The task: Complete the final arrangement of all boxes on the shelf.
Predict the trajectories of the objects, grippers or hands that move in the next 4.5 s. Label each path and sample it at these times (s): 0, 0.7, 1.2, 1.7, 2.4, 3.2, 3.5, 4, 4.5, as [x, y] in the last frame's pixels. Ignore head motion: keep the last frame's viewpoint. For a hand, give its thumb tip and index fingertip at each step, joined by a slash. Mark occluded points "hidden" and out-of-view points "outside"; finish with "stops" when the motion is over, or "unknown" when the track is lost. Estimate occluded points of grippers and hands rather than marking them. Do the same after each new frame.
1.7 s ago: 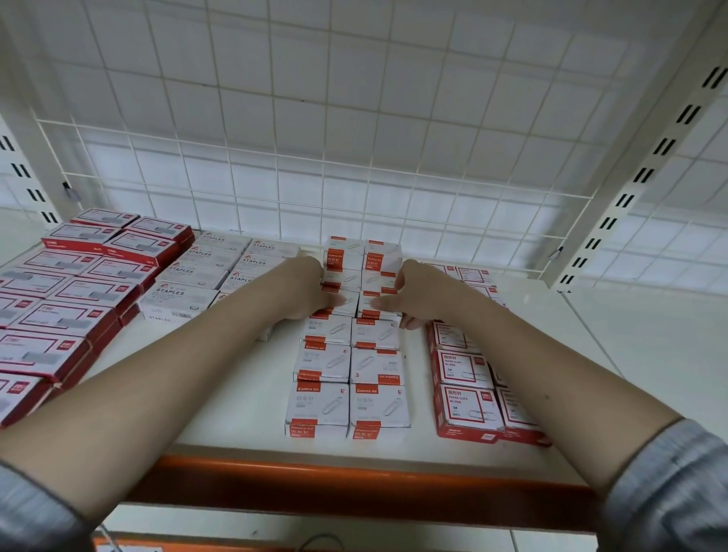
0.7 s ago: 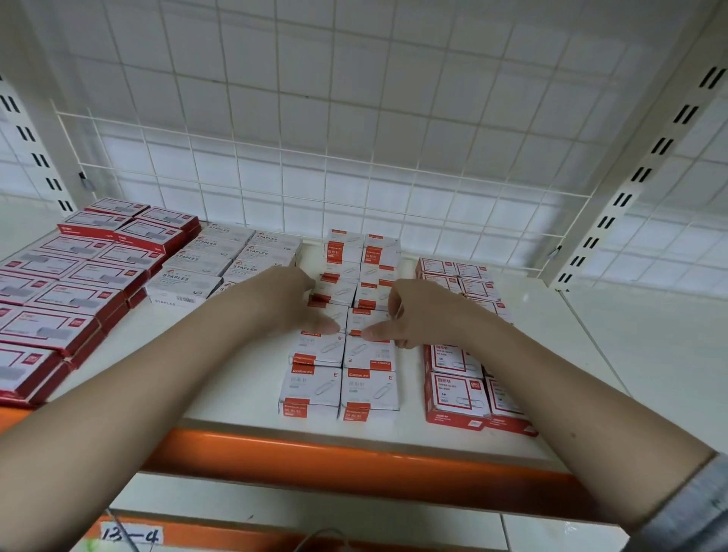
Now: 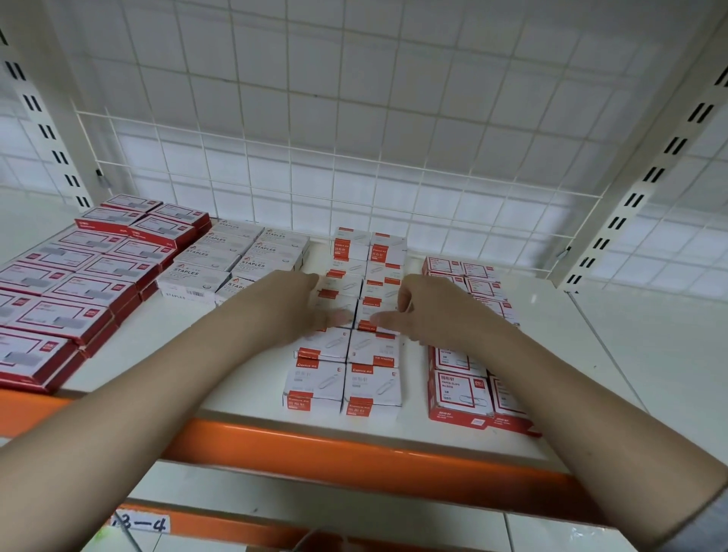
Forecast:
white and orange paper clip box: [350, 245] [350, 245] [350, 245] [350, 245] [350, 244] [348, 239] [337, 249] [309, 283] [292, 362]
white and orange paper clip box: [387, 249] [387, 249] [387, 249] [387, 249] [388, 248] [376, 406] [373, 418] [370, 415] [369, 413]
left hand: [354, 315]/[321, 282] [351, 347]/[320, 284] [334, 376]/[339, 296] [338, 373]/[339, 298] [338, 248]/[332, 214] [349, 243]/[348, 213] [340, 257]/[340, 223] [311, 298]/[316, 254] [306, 390]/[319, 336]
right hand: [368, 317]/[397, 319] [359, 354]/[380, 335] [363, 409]/[373, 368] [363, 395]/[381, 372] [394, 256]/[402, 237] [388, 435]/[394, 396] [381, 450]/[391, 402] [372, 450]/[386, 404] [375, 410]/[391, 395]

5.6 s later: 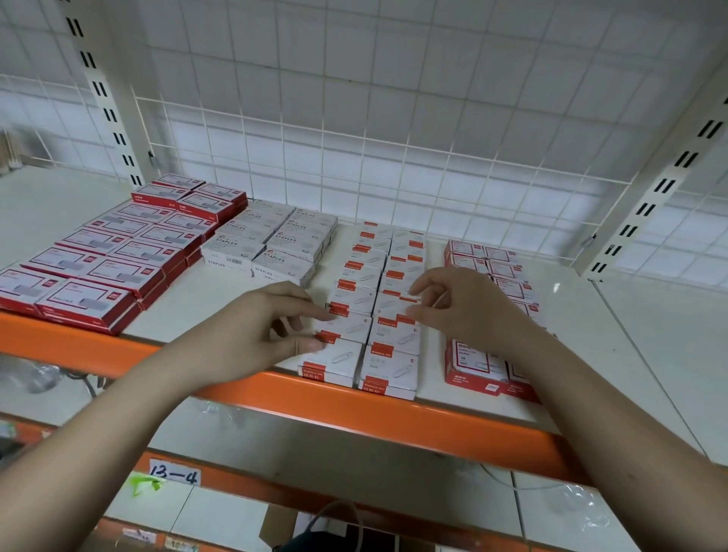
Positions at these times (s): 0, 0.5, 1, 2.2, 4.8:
left hand: [333, 346]/[345, 318] [338, 245]/[332, 265] [355, 235]/[356, 238] [341, 250]/[343, 235] [232, 238]/[239, 234]
right hand: [403, 307]/[404, 295] [445, 239]/[438, 234] [431, 247]/[424, 244] [430, 268]/[425, 268] [295, 281]/[310, 262]

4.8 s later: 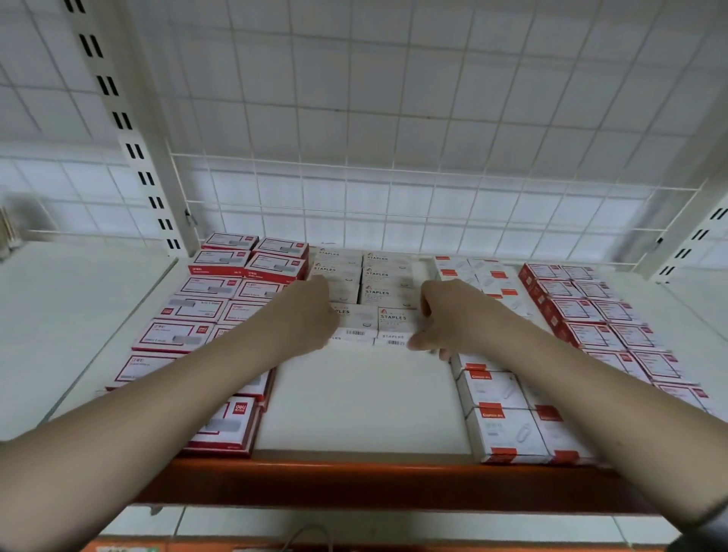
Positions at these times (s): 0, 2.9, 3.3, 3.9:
right hand: [410, 343]/[422, 319] [415, 271]/[426, 284] [414, 276]/[427, 287] [424, 280]/[436, 290]

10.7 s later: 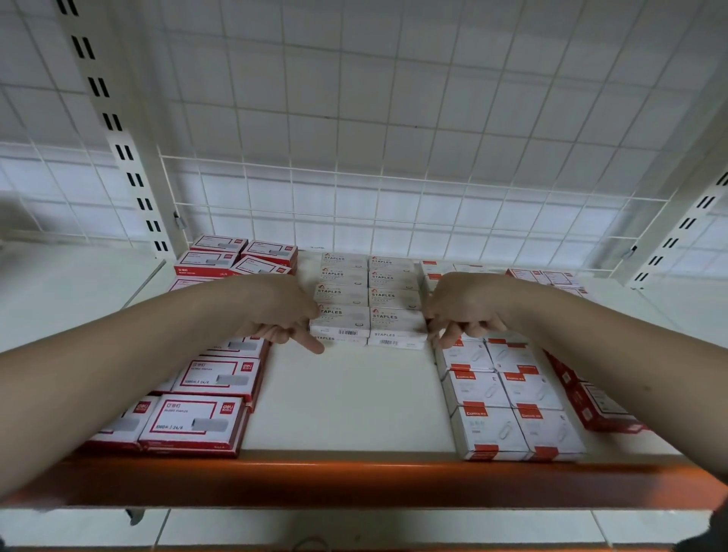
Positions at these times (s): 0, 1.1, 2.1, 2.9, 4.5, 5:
left hand: [313, 318]/[313, 327] [198, 283]/[203, 239] [204, 233]/[211, 253] [203, 253]/[208, 263] [169, 282]/[181, 296] [156, 308]/[168, 322]
right hand: [431, 312]/[432, 328] [254, 291]/[284, 247] [271, 250]/[268, 259] [298, 270]/[300, 280] [273, 301]/[271, 307] unknown

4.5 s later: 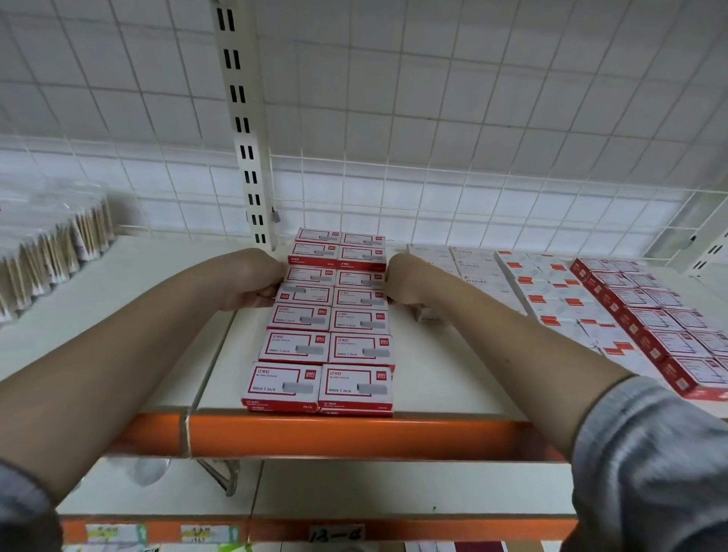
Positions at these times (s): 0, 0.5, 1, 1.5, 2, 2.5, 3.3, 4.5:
left hand: [291, 270]/[298, 283] [288, 293]/[289, 306] [277, 304]/[284, 316] [267, 329]/[274, 347] [260, 358]/[273, 374] [260, 367]/[265, 381] [270, 333]/[267, 343] [458, 358]/[455, 328]

